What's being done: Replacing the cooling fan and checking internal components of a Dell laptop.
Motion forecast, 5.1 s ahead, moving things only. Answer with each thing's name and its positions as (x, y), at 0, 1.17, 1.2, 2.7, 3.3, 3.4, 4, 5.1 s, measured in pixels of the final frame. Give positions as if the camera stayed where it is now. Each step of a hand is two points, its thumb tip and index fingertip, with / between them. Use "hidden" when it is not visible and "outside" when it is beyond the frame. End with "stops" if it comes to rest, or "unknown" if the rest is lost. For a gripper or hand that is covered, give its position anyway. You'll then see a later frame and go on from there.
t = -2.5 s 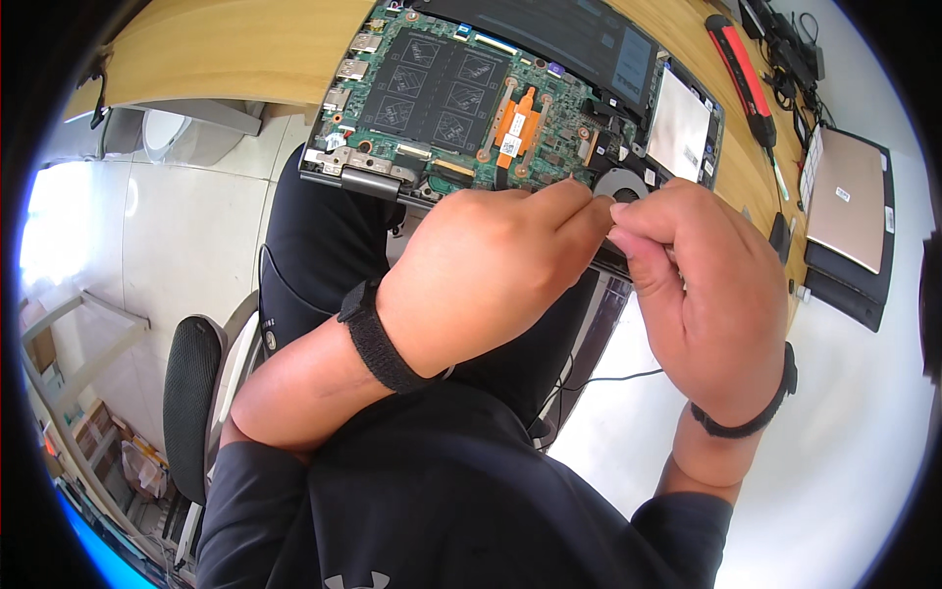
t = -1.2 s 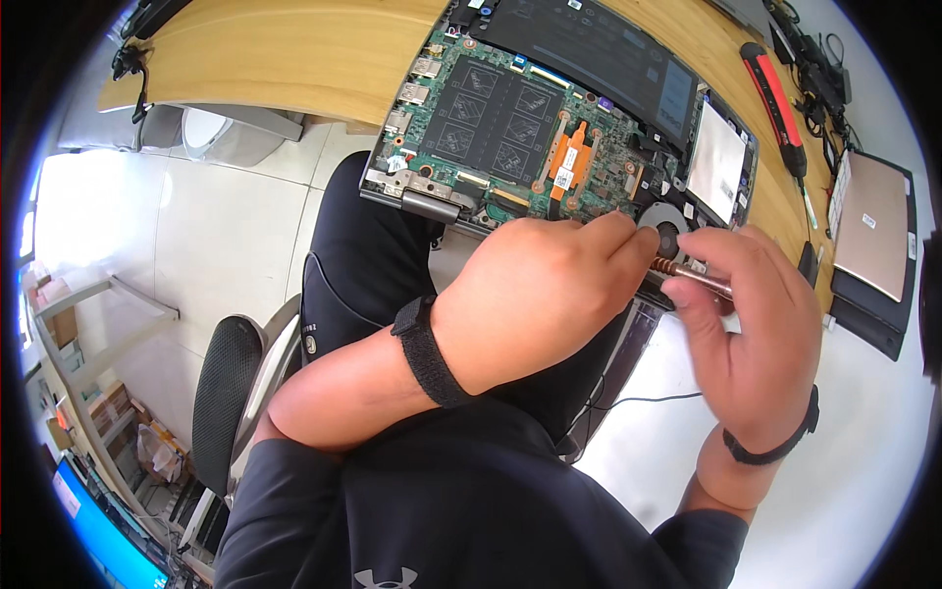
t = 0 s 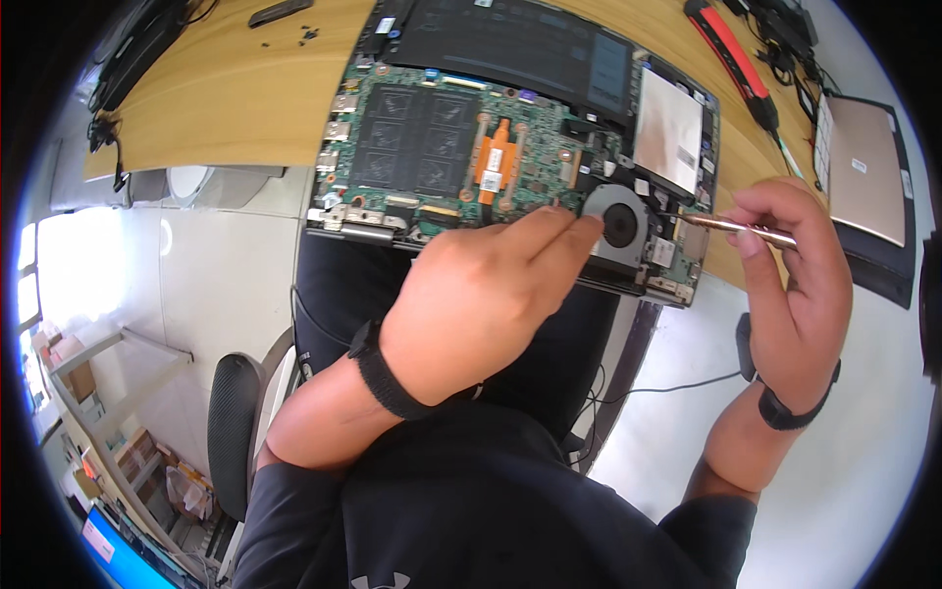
copper-colored precision screwdriver: (740, 228) (728, 215) (730, 217) (700, 208) (733, 215) (735, 215) (729, 212) (745, 165)
left hand: (546, 264)/(585, 228) (550, 279)/(582, 246) (551, 278)/(581, 247) (608, 214)/(631, 197) (624, 208)/(632, 190) (624, 206)/(632, 188) (626, 204)/(633, 186) (482, 286)/(494, 282)
right hand: (752, 232)/(745, 200) (704, 197)/(709, 176) (699, 198)/(706, 178) (725, 202)/(711, 175) (716, 209)/(726, 181) (721, 200)/(726, 170) (719, 211)/(728, 183) (743, 214)/(751, 180)

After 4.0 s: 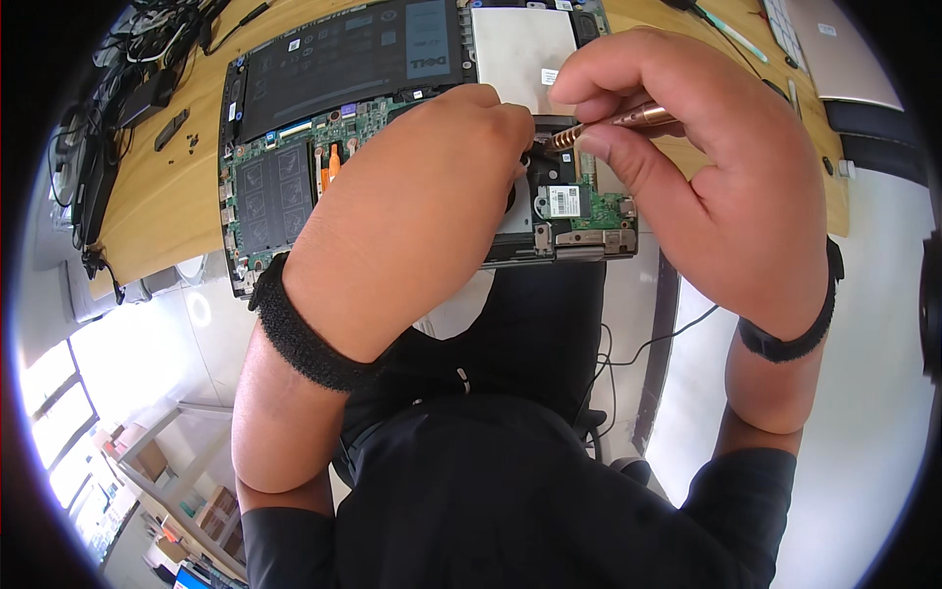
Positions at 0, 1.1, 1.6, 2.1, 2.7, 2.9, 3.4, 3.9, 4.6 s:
copper-colored precision screwdriver: (611, 124) (664, 59) (654, 58) stops
silver and black laptop cooling fan: (518, 206) (518, 206) (502, 198) (509, 197) (504, 200) (501, 199) (502, 203) (506, 219) (537, 195)
left hand: (503, 166)/(506, 142) (349, 311)/(363, 302) (417, 343)/(439, 354) (387, 363)/(399, 361) (165, 237)/(178, 216) (164, 209)/(180, 193) (167, 208)/(181, 192) (160, 221)/(171, 205) (162, 227)/(173, 208)
right hand: (600, 128)/(569, 89) (685, 119)/(679, 75) (538, 236)/(530, 212) (539, 229)/(530, 212) (535, 225)/(529, 210) (533, 222)/(529, 209) (541, 222)/(539, 209) (545, 235)/(538, 206) (560, 211)/(539, 161)

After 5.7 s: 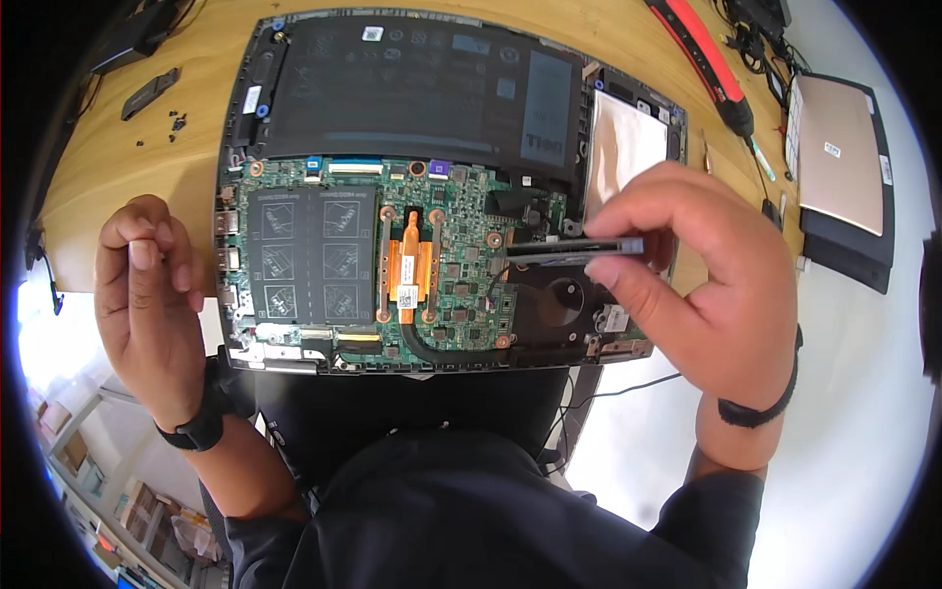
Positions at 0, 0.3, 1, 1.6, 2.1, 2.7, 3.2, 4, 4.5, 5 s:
silver and black laptop cooling fan: (574, 249) (551, 227) (557, 234) stops
left hand: (138, 240)/(151, 219) (121, 263)/(132, 234) (105, 295)/(117, 283) (116, 284)/(127, 271) (115, 286)/(124, 276) (121, 289)/(123, 284) (117, 296)/(125, 283) (116, 300)/(125, 284) (111, 299)/(130, 267) (110, 292)/(119, 281)
right hand: (606, 272)/(609, 237) (591, 218)/(587, 160) (607, 348)/(581, 287) (547, 383)/(531, 355) (547, 383)/(536, 353) (553, 383)/(534, 356) (553, 380)/(536, 353) (557, 380)/(541, 360) (559, 381)/(541, 357) (561, 372)/(554, 354)

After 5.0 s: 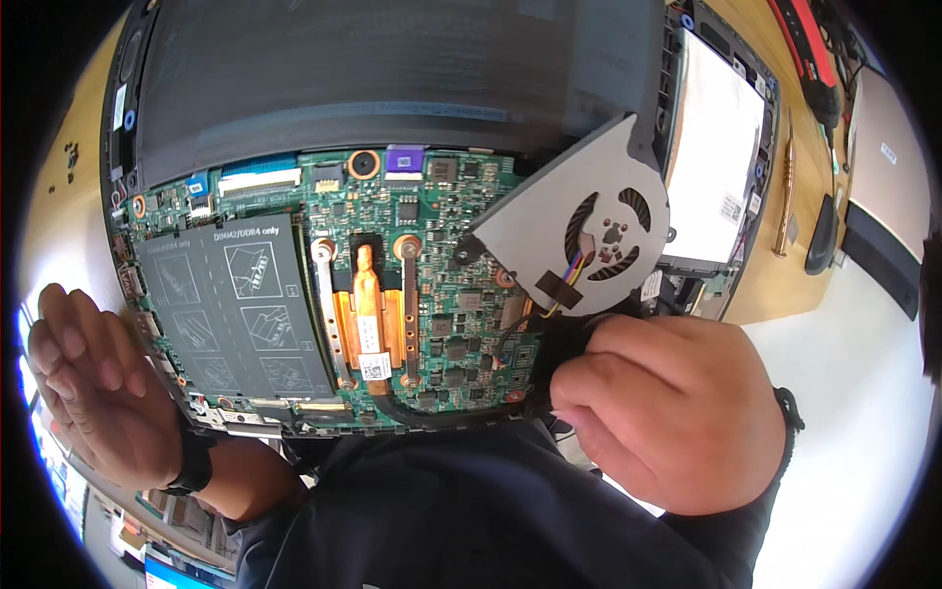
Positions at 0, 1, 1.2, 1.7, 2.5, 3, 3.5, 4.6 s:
left hand: (63, 373)/(70, 349) (40, 364)/(54, 389) unknown
right hand: (581, 405)/(577, 396) (739, 387)/(731, 395) (722, 438)/(719, 414) (626, 441)/(651, 424) (673, 458)/(679, 453) (677, 402)/(700, 405) (602, 411)/(615, 390) (669, 375)/(684, 384)

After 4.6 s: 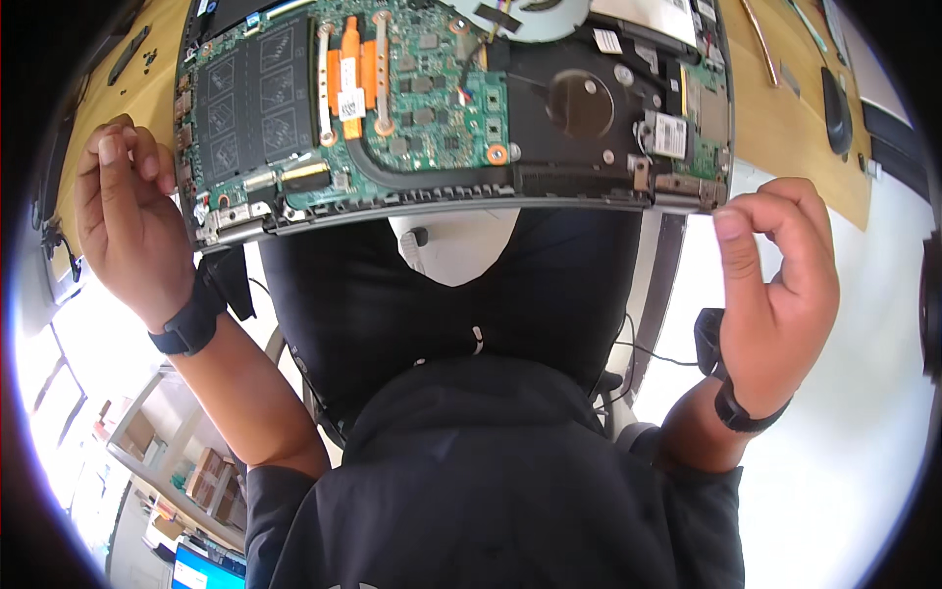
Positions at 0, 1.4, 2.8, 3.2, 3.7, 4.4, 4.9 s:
silver and black laptop cooling fan: (523, 12) (523, 12) (605, 83) (615, 107) (600, 112) (597, 109) (602, 95)
left hand: (109, 147)/(132, 120) (138, 129)/(154, 108) (151, 118)/(163, 98) (150, 120)/(163, 100) (148, 125)/(161, 103) (147, 137)/(156, 118) (146, 133)/(157, 116)
right hand: (719, 204)/(740, 222) (644, 42)/outside (690, 129)/(647, 72) (706, 174)/(666, 105) (686, 181)/(665, 114) (642, 191)/(640, 121) (751, 127)/(756, 85)

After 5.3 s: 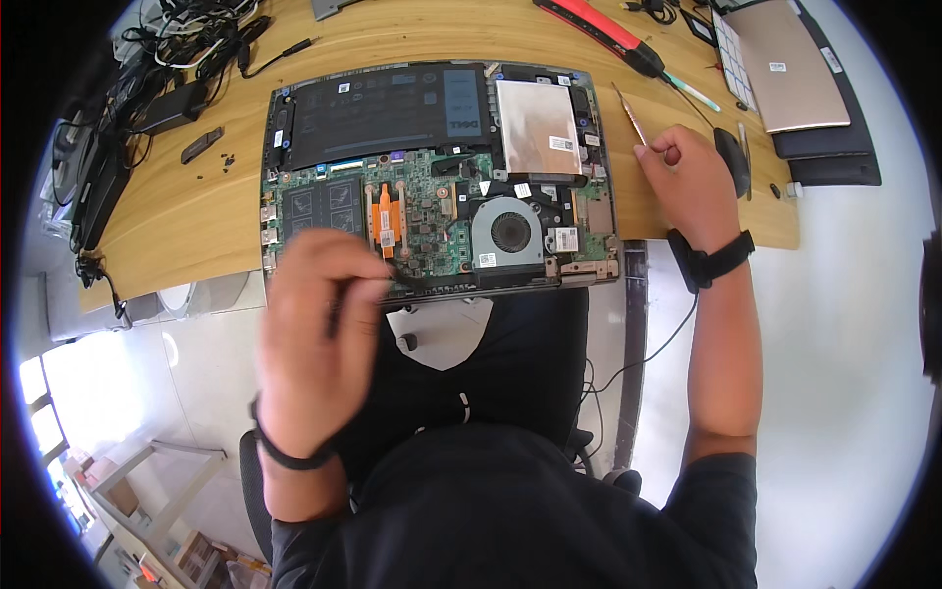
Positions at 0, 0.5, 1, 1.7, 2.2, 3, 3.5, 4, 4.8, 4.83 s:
copper-colored precision screwdriver: (634, 124) (661, 147) (628, 246) (626, 258) (611, 265) (602, 194) (597, 195) stops
tiny black fan screw: hidden hidden hidden (523, 252) (540, 256) (533, 208) (529, 210) stops
left hand: (367, 277)/(365, 269) (519, 271)/(517, 256) (519, 261)/(520, 245) (524, 262)/(524, 247) (530, 261)/(524, 248) (504, 358)/(521, 322) (513, 335)/(526, 302) stops
right hand: (644, 150)/(663, 152) (680, 173)/(684, 176) (647, 257)/(652, 238) (636, 262)/(637, 241) (633, 265)/(613, 253) (630, 198)/(610, 170) (624, 195)/(602, 167) (604, 187)/(592, 152) (587, 183)/(589, 115) (582, 182)/(585, 113)

